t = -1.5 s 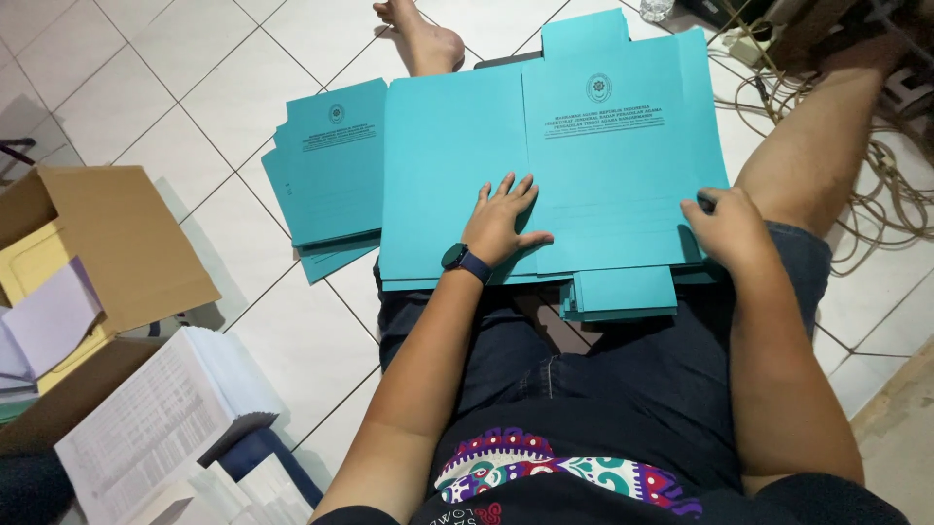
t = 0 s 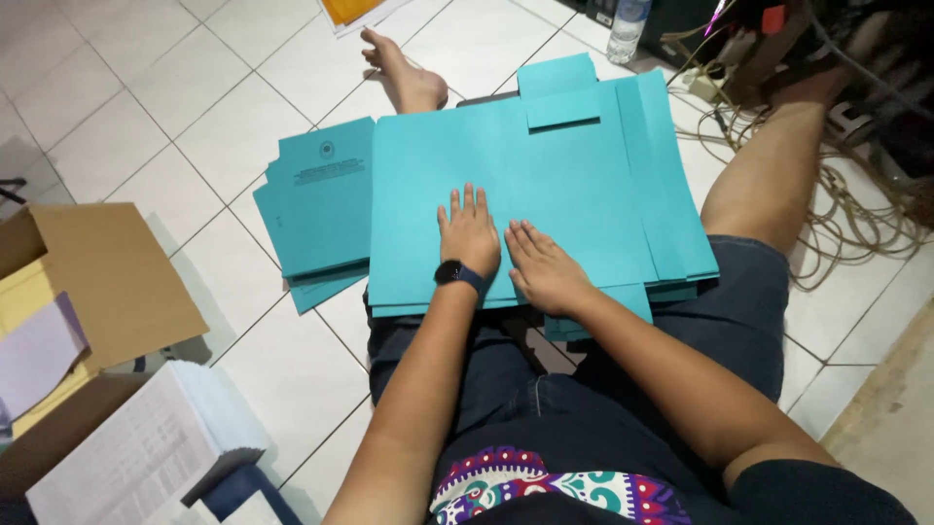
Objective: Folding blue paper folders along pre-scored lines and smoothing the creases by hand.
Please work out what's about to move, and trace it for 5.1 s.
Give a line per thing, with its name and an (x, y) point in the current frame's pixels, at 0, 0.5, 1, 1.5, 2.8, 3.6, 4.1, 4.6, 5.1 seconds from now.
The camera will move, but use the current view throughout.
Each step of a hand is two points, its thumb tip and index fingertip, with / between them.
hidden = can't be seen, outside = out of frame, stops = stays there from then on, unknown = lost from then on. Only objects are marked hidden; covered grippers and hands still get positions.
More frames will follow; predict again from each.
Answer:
left hand: (488, 216)/(480, 190) (484, 218)/(477, 191) (487, 222)/(473, 193) (500, 215)/(474, 188) (522, 208)/(512, 176) (523, 210)/(501, 176) (521, 206)/(501, 173) stops
right hand: (511, 271)/(508, 232) (498, 202)/(501, 167) (492, 165)/(496, 132) (537, 232)/(543, 194) (630, 207)/(653, 167) (610, 164)/(628, 126) (607, 174)/(609, 134) (578, 300)/(580, 217) (530, 295)/(533, 235)

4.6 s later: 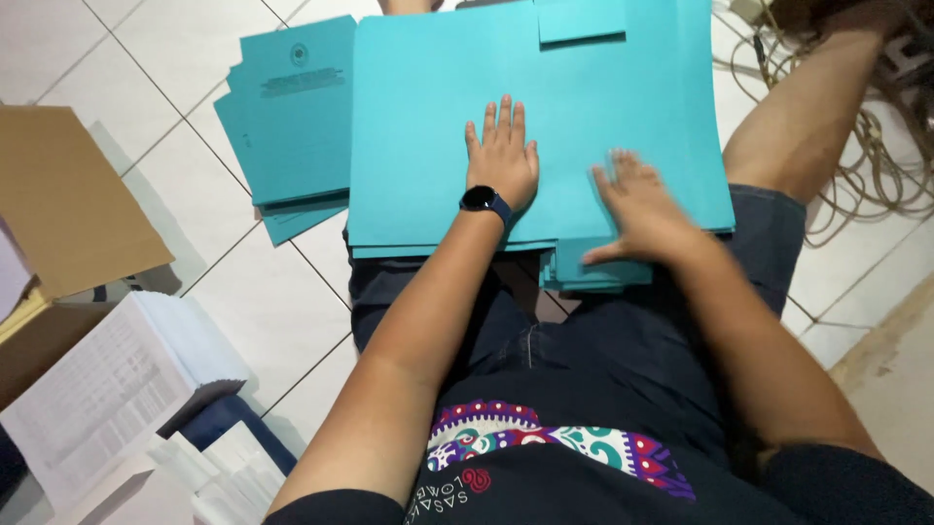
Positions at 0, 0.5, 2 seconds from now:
left hand: (531, 145)/(517, 108) (527, 144)/(510, 106) (547, 72)/(533, 31)
right hand: (586, 260)/(598, 167) (536, 252)/(545, 185) (586, 178)/(628, 132)

